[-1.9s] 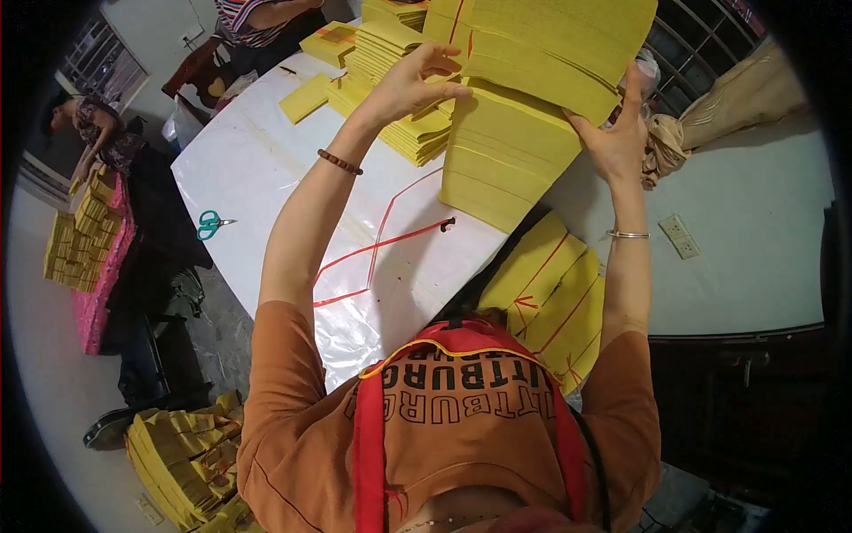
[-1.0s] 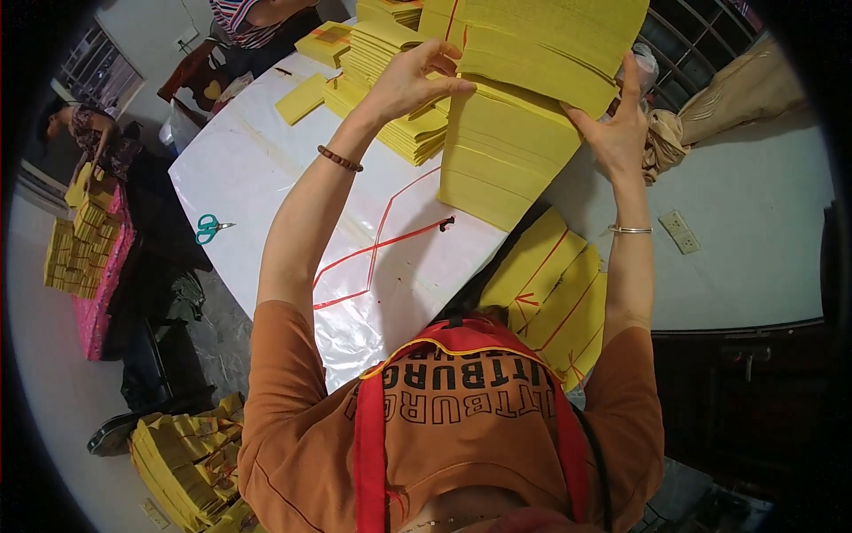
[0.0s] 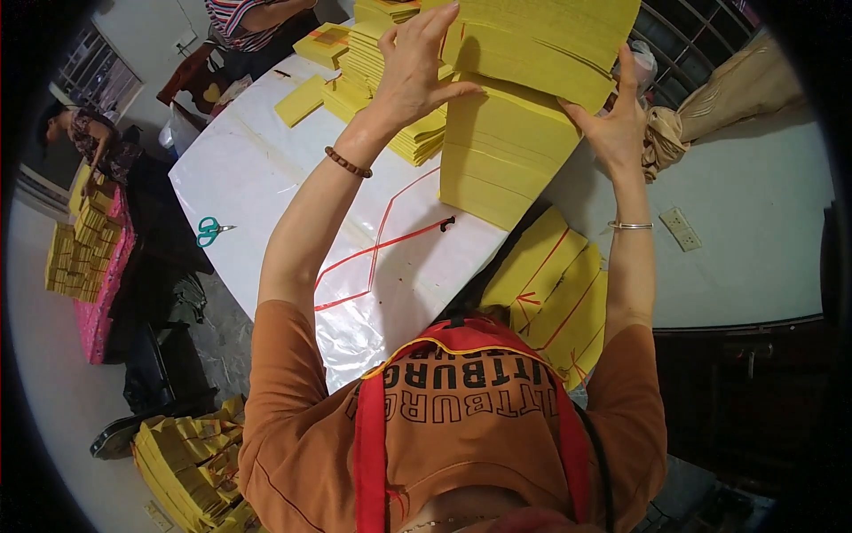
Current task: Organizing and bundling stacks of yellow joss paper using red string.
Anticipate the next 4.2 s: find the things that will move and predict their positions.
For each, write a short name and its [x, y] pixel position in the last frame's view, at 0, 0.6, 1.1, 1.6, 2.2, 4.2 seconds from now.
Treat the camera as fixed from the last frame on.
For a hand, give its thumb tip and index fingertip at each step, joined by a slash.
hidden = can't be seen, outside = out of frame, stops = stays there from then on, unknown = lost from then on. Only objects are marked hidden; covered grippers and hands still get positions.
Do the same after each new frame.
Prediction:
yellow joss paper stack with shiny silver foil: [543, 44] [544, 42] [544, 44] [546, 41] [563, 43] [535, 14]
left hand: [480, 84]/[456, 21] [476, 84]/[463, 12] [489, 79]/outside [470, 87]/[496, 45] [517, 62]/[560, 41] outside
right hand: [562, 100]/[622, 44] [563, 101]/[621, 45] [565, 102]/[620, 45] [565, 102]/[622, 45] [567, 107]/[624, 53] [516, 107]/[507, 75]

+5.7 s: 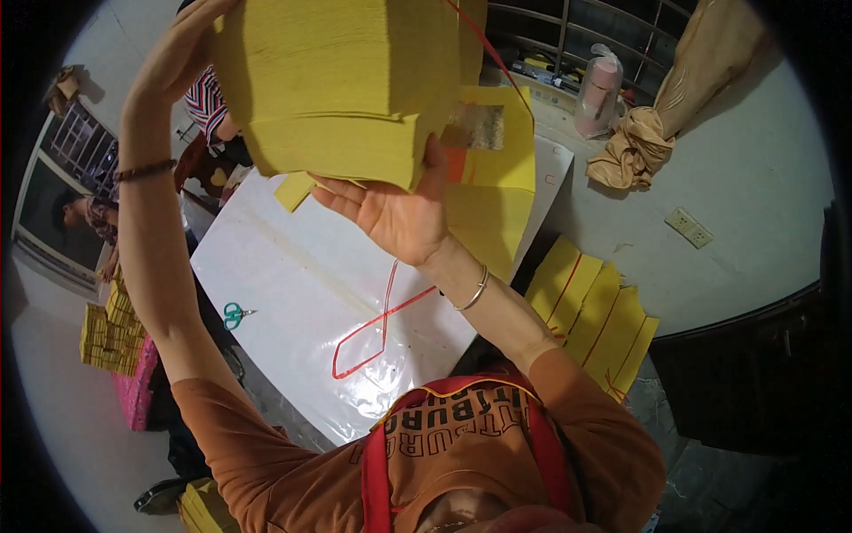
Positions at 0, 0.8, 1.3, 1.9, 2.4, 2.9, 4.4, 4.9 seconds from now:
yellow joss paper stack with shiny silver foil: [343, 87] [285, 316] [299, 308] [303, 305] [311, 309] [319, 304] [315, 332] [297, 344]
left hand: [200, 10]/outside [196, 312]/[223, 304] [217, 313]/[250, 305] [222, 299]/[253, 305] [221, 308]/[242, 295] [272, 324]/[282, 317] [251, 332]/[264, 325] [165, 356]/[167, 331]
right hand: [432, 130]/[345, 126] [352, 331]/[328, 330] [355, 339]/[333, 332] [339, 351]/[319, 342] [336, 357]/[325, 358] [342, 362]/[337, 367] [326, 383]/[324, 390] [433, 295]/[430, 287]

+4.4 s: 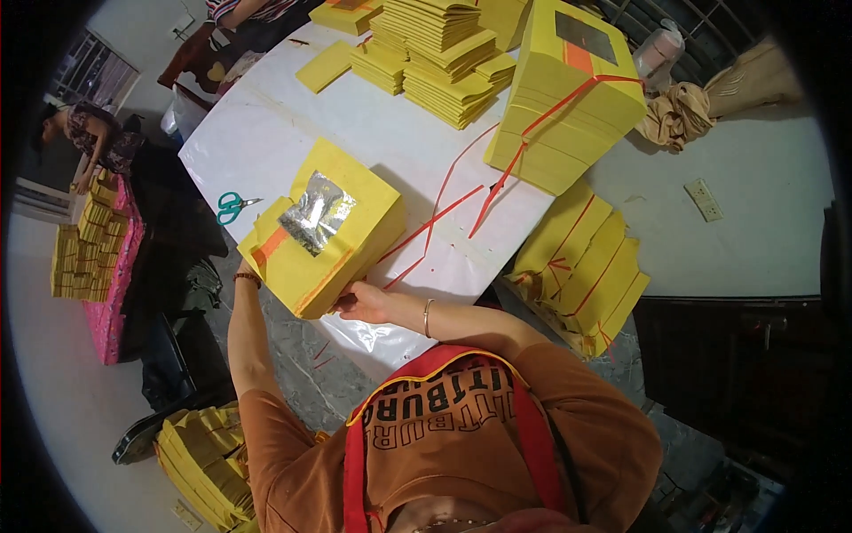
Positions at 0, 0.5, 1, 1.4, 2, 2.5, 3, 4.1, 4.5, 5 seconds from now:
long red string: [434, 219] [434, 219] [459, 199] [500, 175] [493, 166] [650, 56] [643, 84] [636, 34] [632, 24] outside
left hand: [244, 229]/[261, 221] [142, 258]/[147, 222] [442, 258]/[438, 244] [480, 227]/[478, 222] [440, 179]/[438, 182] [440, 158]/[428, 157] [434, 130]/[436, 135] [454, 192]/[444, 181] [413, 130]/[411, 129] outside
right hand: [335, 289]/[331, 296] [491, 190]/[484, 182] [538, 150]/[541, 132] [521, 139]/[519, 131] [542, 177]/[538, 178] [719, 54]/[708, 53] outside outside outside outside

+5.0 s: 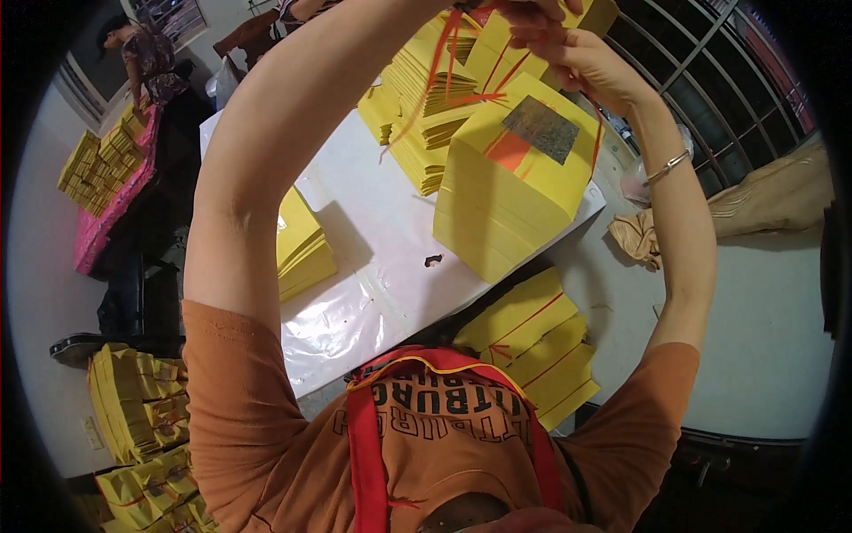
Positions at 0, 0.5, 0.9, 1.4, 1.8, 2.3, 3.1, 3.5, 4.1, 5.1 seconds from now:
long red string: [459, 67] [579, 76] [560, 70] [571, 81] [554, 94] [534, 121] [600, 180] [571, 110] [576, 106] [581, 91]
left hand: [563, 17]/[569, 15] [510, 11]/[500, 30] [544, 37]/[540, 54] [559, 61]/[569, 61] [501, 54]/[486, 46] [441, 75]/[423, 85] [596, 150]/[593, 138] [510, 113]/[502, 99] [532, 115]/[523, 108] [542, 91]/[540, 90]
right hand: [533, 41]/[515, 32] [553, 30]/[533, 37] [549, 55]/[545, 47] [570, 66]/[570, 57] [584, 127]/[591, 122] [588, 158]/[593, 165] [536, 131]/[532, 128] [536, 124]/[525, 113] [536, 121]/[525, 110] [542, 113]/[532, 112]

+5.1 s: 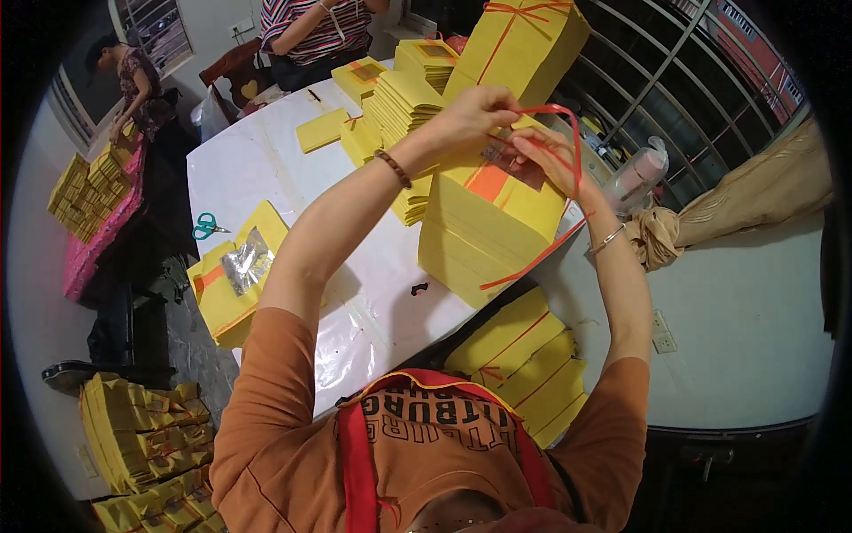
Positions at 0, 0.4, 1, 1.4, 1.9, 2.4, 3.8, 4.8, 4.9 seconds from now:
tall yellow joss paper stack with dull foil: [493, 207] [493, 207] [493, 207] [493, 207] [493, 207] [484, 201] [497, 212] [428, 247] [428, 247]
long red string: [552, 117] [539, 142] [529, 144] [542, 140] [429, 274] stops
thin red string scrap: hidden hidden hidden hidden hidden hidden hidden [207, 322] [211, 351]
left hand: [515, 119]/[514, 118] [510, 161]/[518, 156] [525, 124]/[535, 124] [527, 108]/[531, 113] [468, 109]/[470, 104] [434, 223]/[439, 225] [412, 220]/[427, 227] [225, 341]/[230, 334] [205, 318]/[207, 308]
right hand: [517, 140]/[507, 140] [522, 135]/[522, 133] [532, 128]/[538, 125] [539, 131]/[542, 129] [558, 183]/[560, 163] [514, 250]/[502, 238] [520, 299]/[515, 287] [396, 384]/[413, 378] [396, 378]/[409, 371]

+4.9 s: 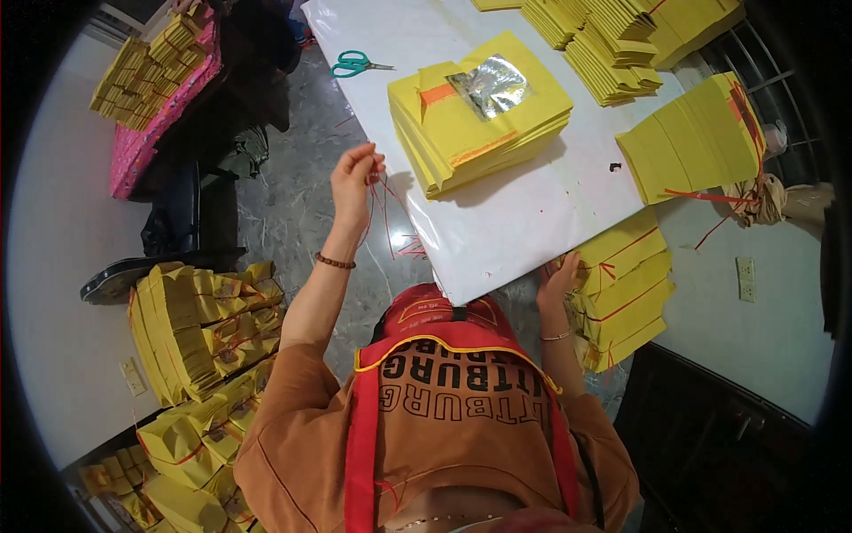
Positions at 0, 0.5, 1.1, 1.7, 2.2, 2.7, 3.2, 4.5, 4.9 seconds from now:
yellow joss paper stack with shiny silver foil: [479, 115] [479, 115] [483, 113] [516, 170] [547, 203] [542, 200] [540, 193] [545, 176] [545, 161]
left hand: [370, 159]/[374, 147] [436, 28]/[460, 49] [484, 39]/[512, 74] [491, 113]/[505, 133] [519, 141]/[529, 156] [507, 144]/[517, 162] [494, 138]/[509, 164] [590, 199]/[616, 195] [606, 172]/[635, 168]
right hand: [572, 252]/[574, 249] [577, 219]/[590, 216] [547, 160]/[552, 149] [535, 224]/[519, 199] [566, 260]/[554, 233] [555, 260]/[544, 232] [528, 264]/[549, 257] [443, 218]/[464, 166] [453, 202]/[494, 161]

